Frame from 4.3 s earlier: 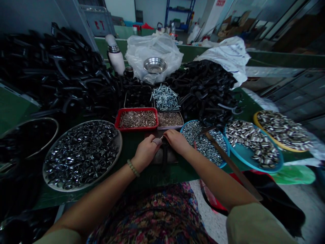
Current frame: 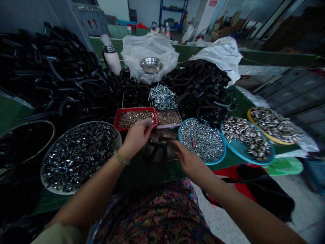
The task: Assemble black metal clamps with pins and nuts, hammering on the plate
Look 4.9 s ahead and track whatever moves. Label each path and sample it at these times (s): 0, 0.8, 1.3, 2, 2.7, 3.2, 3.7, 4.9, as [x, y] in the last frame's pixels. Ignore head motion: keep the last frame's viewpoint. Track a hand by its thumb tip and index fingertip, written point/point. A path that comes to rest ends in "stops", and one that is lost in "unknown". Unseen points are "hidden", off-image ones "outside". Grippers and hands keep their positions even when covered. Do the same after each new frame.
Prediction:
wooden-handled hammer: [187, 157] [197, 160] [194, 162] [194, 163] [189, 162] [188, 153] [221, 156] [221, 156]
black clamp assembly with lever: [160, 147] [160, 147] [164, 147] [164, 147] [161, 148] [160, 146] [159, 148] [172, 145]
left hand: [156, 129]/[157, 125] [163, 134]/[165, 134] [162, 144]/[160, 144] [162, 145]/[160, 144] [155, 158]/[157, 146] [143, 159]/[147, 149] [47, 130]/[48, 135] [151, 157]/[148, 149]
right hand: [177, 152]/[173, 140] [190, 149]/[186, 138] [187, 150]/[183, 141] [186, 151]/[182, 142] [180, 157]/[176, 142] [183, 156]/[178, 146] [170, 155]/[179, 157] [174, 158]/[172, 150]

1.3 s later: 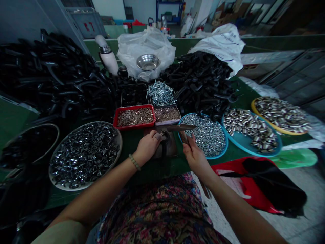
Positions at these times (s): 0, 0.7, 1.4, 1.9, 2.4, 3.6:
wooden-handled hammer: [192, 156] [192, 157] [187, 157] [187, 148] [220, 149] [220, 149]
left hand: [161, 139]/[159, 140] [160, 141]/[159, 140] [154, 154]/[155, 142] [141, 156]/[145, 146] [50, 132]/[51, 136] [148, 153]/[145, 145]
right hand: [184, 144]/[181, 136] [184, 145]/[180, 137] [178, 151]/[173, 137] [181, 151]/[177, 140] [168, 150]/[178, 152] [170, 153]/[169, 145]

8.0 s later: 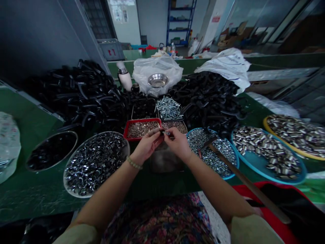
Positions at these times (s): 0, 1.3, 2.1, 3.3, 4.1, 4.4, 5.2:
silver bolt: [167, 134] [162, 166] [224, 178] [189, 175] [183, 175] [182, 185] [174, 168]
round black knob nut: [162, 133] [166, 175] [230, 181] [197, 179] [191, 181] [189, 190] [180, 174]
left hand: [162, 134]/[162, 129] [110, 153]/[111, 152] [203, 163]/[205, 164] [182, 175]/[184, 176] [165, 169]/[176, 172] [166, 171]/[177, 175] [101, 124]/[91, 124]
right hand: [164, 136]/[164, 134] [165, 177]/[160, 174] [228, 182]/[226, 175] [197, 183]/[192, 172] [192, 187]/[187, 175] [188, 188]/[185, 184] [181, 176]/[179, 169]

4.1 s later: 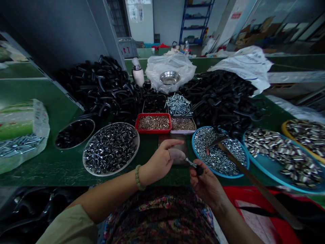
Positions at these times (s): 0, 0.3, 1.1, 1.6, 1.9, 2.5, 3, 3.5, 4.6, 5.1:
wooden-handled hammer: [247, 174] [247, 174] [247, 174] [247, 174] [247, 174] [247, 174] [247, 174] [247, 174] [247, 174] [242, 168]
silver bolt: [191, 164] [189, 172] [183, 157] [174, 159] [180, 162] hidden hidden hidden hidden hidden
round black knob nut: [199, 170] [196, 178] [188, 163] [187, 170] [187, 174] [185, 182] [180, 172] hidden hidden hidden
curved black clamp lever: hidden hidden hidden [163, 153] [171, 156] [173, 169] [170, 164] [163, 148] [171, 151] [172, 148]
left hand: [174, 157]/[185, 160] [175, 159]/[185, 163] [117, 113]/[109, 112] [170, 155]/[167, 146] [177, 156]/[172, 147] [179, 178]/[179, 161] [178, 173]/[173, 156] [166, 152]/[166, 137] [171, 157]/[172, 143] [172, 157]/[173, 142]
right hand: [200, 174]/[195, 165] [195, 176]/[192, 173] [189, 164]/[187, 160] [180, 173]/[171, 163] [187, 175]/[179, 165] [186, 185]/[181, 179] [182, 173]/[180, 165] [170, 149]/[171, 147] [176, 144]/[175, 144] [227, 155]/[229, 149]

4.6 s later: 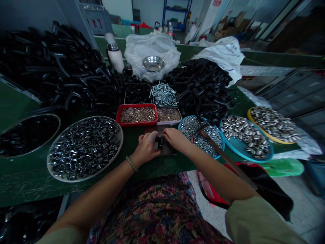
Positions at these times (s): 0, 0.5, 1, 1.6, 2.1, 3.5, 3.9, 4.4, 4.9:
wooden-handled hammer: [221, 153] [220, 150] [189, 151] [221, 151] stops
curved black clamp lever: [158, 142] [159, 140] [158, 140] [157, 129] [162, 133] [157, 140] [155, 138] [166, 140] [170, 146]
curved silver clamp piece: hidden hidden hidden hidden [238, 127] [164, 137] [162, 136] [161, 128] [166, 128]
long black clamp handle: hidden hidden hidden hidden hidden hidden hidden [210, 115] [238, 108]
left hand: [158, 149]/[159, 134] [159, 148]/[159, 133] [159, 148]/[158, 131] [157, 122]/[163, 122] [172, 137]/[160, 123] [166, 143]/[158, 121] [166, 142]/[157, 121] [172, 130]/[170, 129] [173, 130]/[172, 133]
right hand: [163, 135]/[162, 135] [208, 140]/[210, 135] [175, 140]/[170, 132] [229, 133]/[230, 136] [234, 130]/[238, 124] [170, 132]/[172, 132] [168, 134]/[172, 134] [213, 116]/[206, 114] [244, 103]/[233, 102]

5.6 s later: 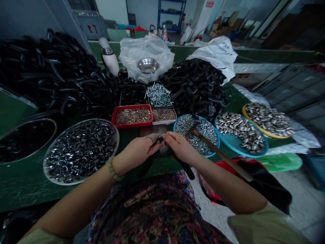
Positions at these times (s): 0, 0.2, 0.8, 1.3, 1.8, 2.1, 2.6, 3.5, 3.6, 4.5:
wooden-handled hammer: [216, 150] [216, 150] [216, 150] [216, 150] [216, 150] [216, 150] [215, 148] [176, 148] [188, 146] [222, 151]
curved black clamp lever: [151, 156] [154, 158] [149, 151] [147, 146] [147, 146] [147, 146] [153, 146] [149, 143] [150, 143] [152, 142]
long black clamp handle: [182, 163] [177, 163] [161, 146] [150, 135] [150, 135] [150, 135] [157, 135] [150, 136] [152, 135] [163, 148]
small brass-coloured pin: hidden hidden hidden [150, 114] [162, 138] [162, 137] hidden hidden hidden hidden
left hand: [162, 145]/[160, 144] [161, 142]/[161, 140] [148, 147]/[155, 140] [139, 113]/[141, 114] [141, 116]/[142, 111] [150, 135]/[152, 127] [152, 138]/[158, 132] [148, 146]/[148, 130] [148, 147]/[151, 135] [153, 151]/[155, 147]
right hand: [162, 135]/[167, 146] [163, 131]/[164, 142] [143, 116]/[146, 116] [152, 118]/[148, 116] [164, 135]/[164, 136] [164, 137]/[163, 137] [197, 136]/[199, 132] [164, 140]/[160, 135] [176, 137]/[173, 131] [173, 133]/[171, 133]

